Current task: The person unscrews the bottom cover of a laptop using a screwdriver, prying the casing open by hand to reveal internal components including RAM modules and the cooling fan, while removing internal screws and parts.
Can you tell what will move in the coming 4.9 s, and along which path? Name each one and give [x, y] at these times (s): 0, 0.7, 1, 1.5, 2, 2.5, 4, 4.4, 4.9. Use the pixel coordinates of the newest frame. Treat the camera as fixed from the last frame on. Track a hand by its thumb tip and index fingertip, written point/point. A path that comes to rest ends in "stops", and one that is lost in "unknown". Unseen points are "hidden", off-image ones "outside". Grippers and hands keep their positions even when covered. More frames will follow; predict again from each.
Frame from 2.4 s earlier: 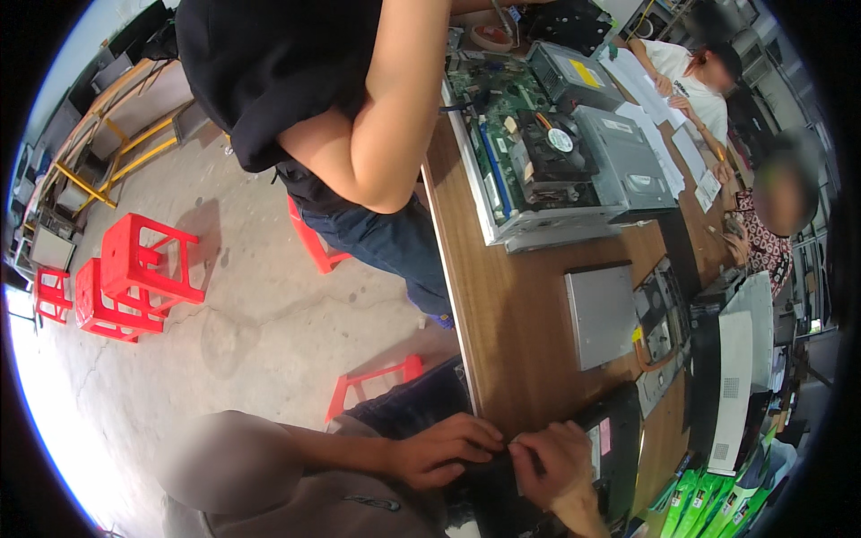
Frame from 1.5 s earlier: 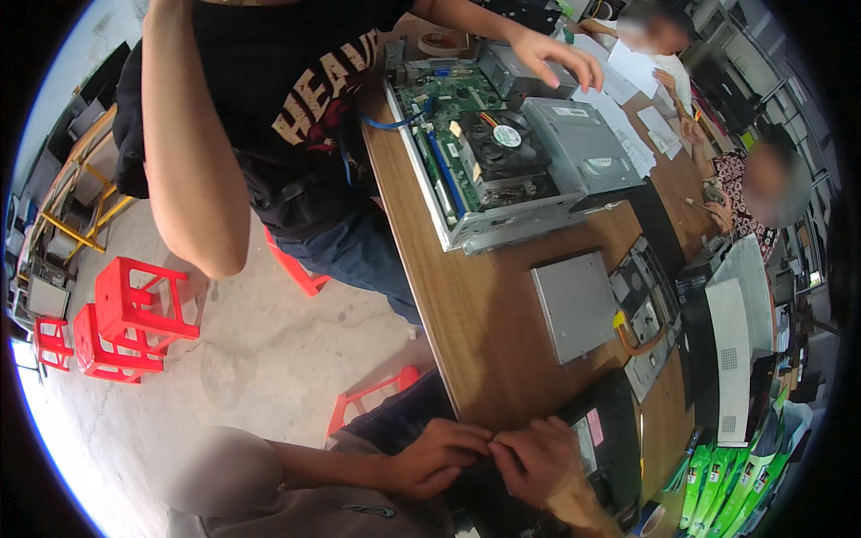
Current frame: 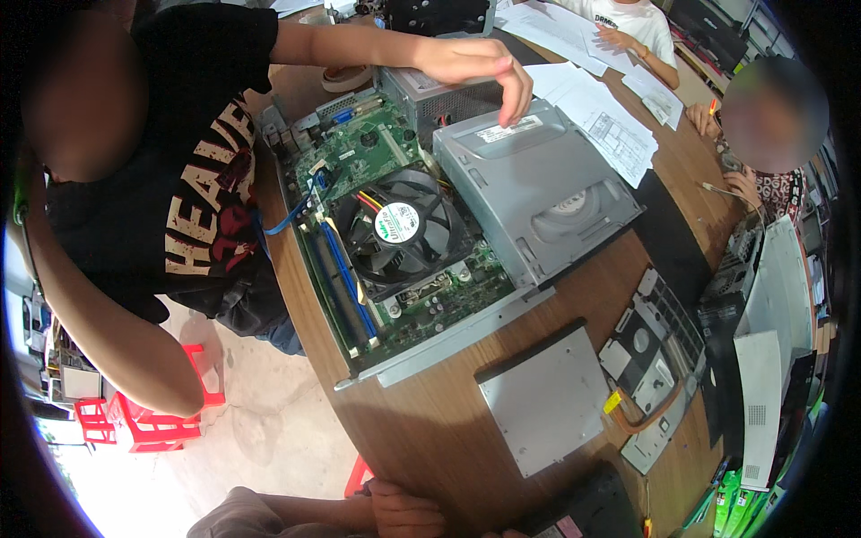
left hand: [510, 71]/[494, 130] [501, 76]/[490, 132] [471, 463]/[489, 423] [424, 536]/[455, 519] [309, 352]/[327, 362] [319, 374]/[346, 363] [441, 529]/[448, 515] [454, 439]/[475, 418] [449, 439]/[467, 407]
right hand: outside outside outside outside outside outside outside outside [549, 373]/[544, 317]

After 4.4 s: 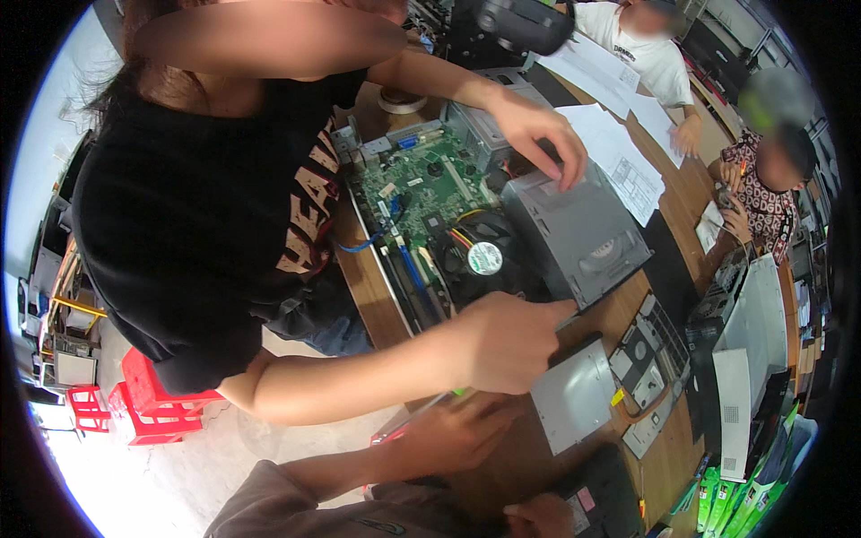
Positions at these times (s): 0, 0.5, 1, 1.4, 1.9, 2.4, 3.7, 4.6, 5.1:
open desktop computer case: [491, 229] [491, 229] [491, 229] [491, 229] [491, 229] [491, 229] [491, 229] [496, 245] [494, 234]
left hand: [501, 425]/[521, 408] [496, 425]/[513, 399] [481, 428]/[490, 413] [429, 370]/[431, 334] [435, 373]/[455, 339] [434, 372]/[442, 362] [466, 375]/[448, 360] [459, 366]/[435, 344] [446, 359]/[419, 356]
right hand: [511, 520]/[508, 511] [581, 372]/[586, 332] [561, 336]/[559, 308] [563, 326]/[558, 306] [569, 318]/[568, 301] [570, 314]/[568, 300] [545, 343]/[557, 295] [618, 285]/[652, 244] [631, 266]/[652, 219]

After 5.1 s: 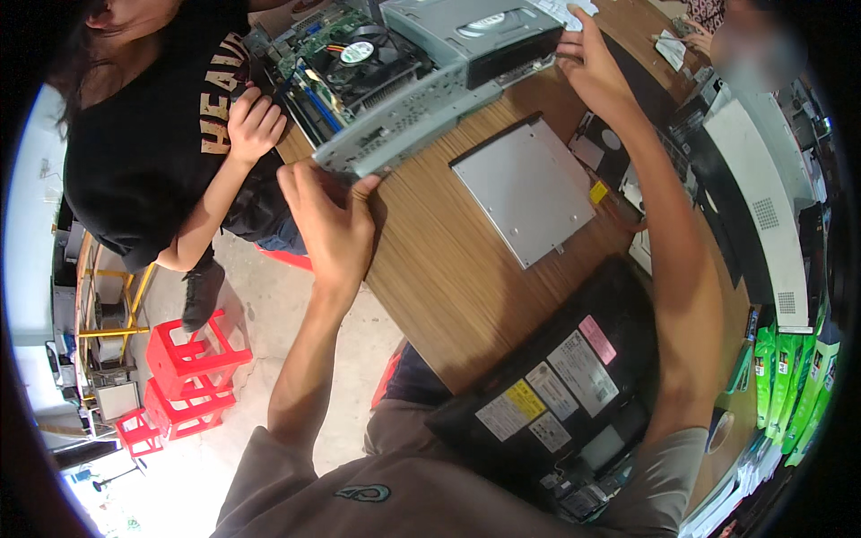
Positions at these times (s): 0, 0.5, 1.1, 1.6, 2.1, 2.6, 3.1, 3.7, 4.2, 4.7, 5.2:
black laptop: [572, 410] [572, 410] [572, 410] [572, 410] [572, 410] [572, 410] [572, 410] [572, 410] [584, 410] [589, 407] [581, 416]
open desktop computer case: [397, 61] [385, 71] [396, 77] [376, 71] [372, 71] [391, 68] [382, 71] [394, 60] stops
left hand: [368, 178]/[330, 171] [341, 184]/[300, 162] [344, 191]/[303, 162] [313, 183]/[276, 172] [327, 177]/[266, 174] [353, 187]/[300, 172] [341, 192]/[310, 177] [400, 279]/[377, 253] [533, 353]/[552, 316] [509, 338]/[521, 316] [517, 346]/[525, 301]
right hand: [566, 60]/[569, 13] [560, 73]/[564, 22] [563, 69]/[563, 20] [568, 81]/[564, 42] [564, 98]/[571, 45] [577, 90]/[584, 42] [602, 138]/[608, 68] [699, 396]/[724, 356] [660, 470]/[687, 452] [667, 459]/[689, 446] [543, 511]/[568, 496]

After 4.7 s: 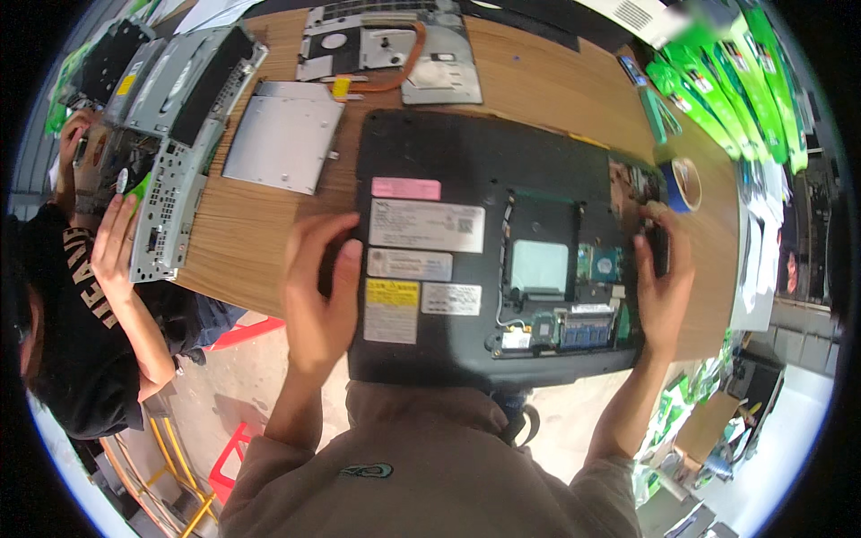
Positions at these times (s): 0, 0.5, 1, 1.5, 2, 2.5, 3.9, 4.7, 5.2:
black laptop: [498, 249] [500, 263] [496, 265] [497, 267] [521, 278] [519, 258] [526, 252] [525, 258] [520, 261]
left hand: [353, 249]/[352, 224] [357, 250]/[340, 210] [344, 257]/[319, 206] [343, 270]/[335, 209] [314, 258]/[322, 209] [546, 383]/[571, 353] [548, 395]/[580, 349] [541, 369]/[559, 340] [528, 389]/[567, 344]
right hand: [646, 239]/[656, 210] [559, 376]/[565, 346] [559, 379]/[579, 348] [665, 345]/[686, 319] [647, 362]/[678, 333] [592, 376]/[653, 340] [628, 305]/[640, 267] [629, 309]/[645, 277] [614, 362]/[625, 335]

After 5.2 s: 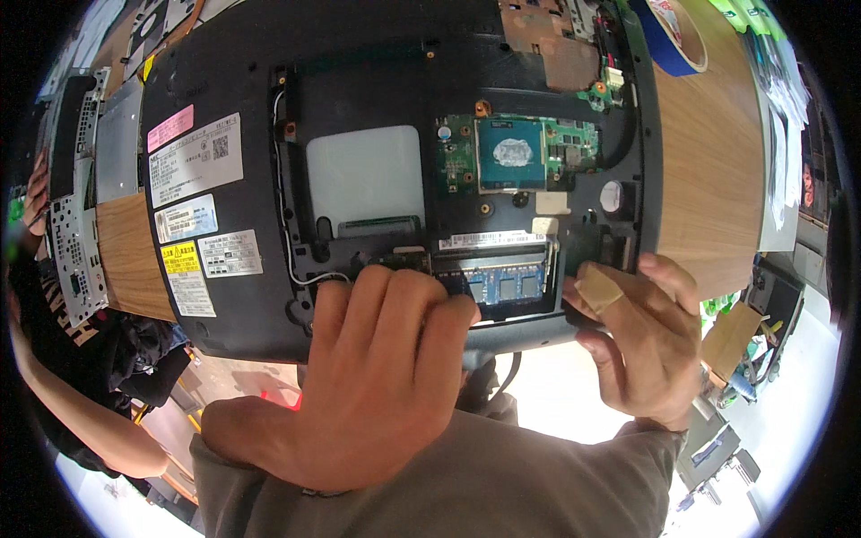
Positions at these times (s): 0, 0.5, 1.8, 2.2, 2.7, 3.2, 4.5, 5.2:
black laptop: [401, 175] [406, 177] [559, 205] [627, 259] [656, 329] [702, 420] [765, 456] hidden
left hand: [434, 370]/[464, 314] [442, 372]/[467, 316] [546, 330]/[589, 290] [586, 353]/[659, 314] [646, 405]/[746, 355] [629, 507]/[757, 441] [563, 469]/[784, 394] unknown
right hand: [575, 332]/[588, 289] [572, 340]/[580, 292] [592, 317]/[665, 279] [657, 334]/[695, 280] [725, 412]/[762, 266] [728, 470]/[801, 309] [723, 475]/[796, 343] unknown

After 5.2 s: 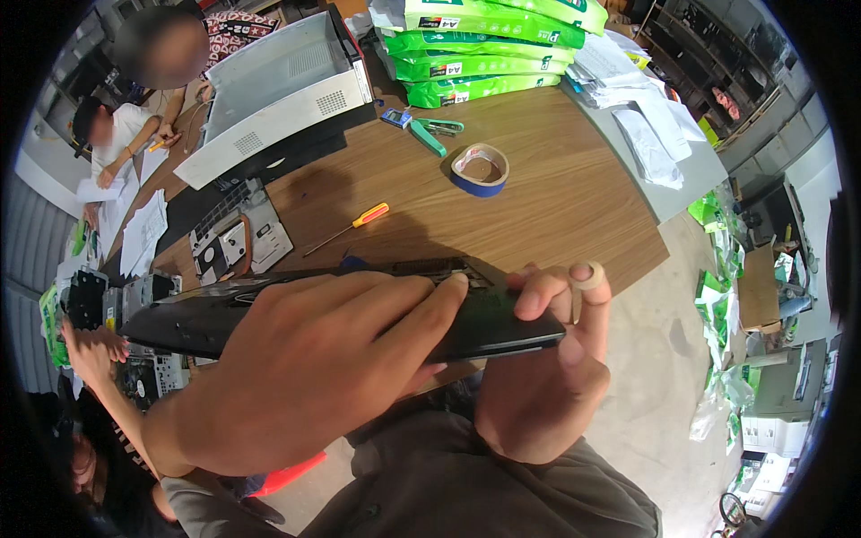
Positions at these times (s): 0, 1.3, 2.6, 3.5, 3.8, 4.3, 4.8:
black laptop: [350, 303] [380, 211] [366, 201] [354, 195] [360, 192] [362, 182] [359, 175]
left hand: [421, 379]/[460, 286] [445, 260]/[465, 190] [430, 270]/[472, 184] [474, 230]/[496, 223] [513, 223]/[515, 211] [531, 215]/[511, 211] [495, 199]/[476, 194]
right hand: [575, 356]/[568, 262] [562, 207]/[560, 162] [569, 190]/[560, 177] [549, 176]/[525, 168] [548, 181]/[523, 169] [549, 178]/[518, 160] [546, 172]/[511, 144]

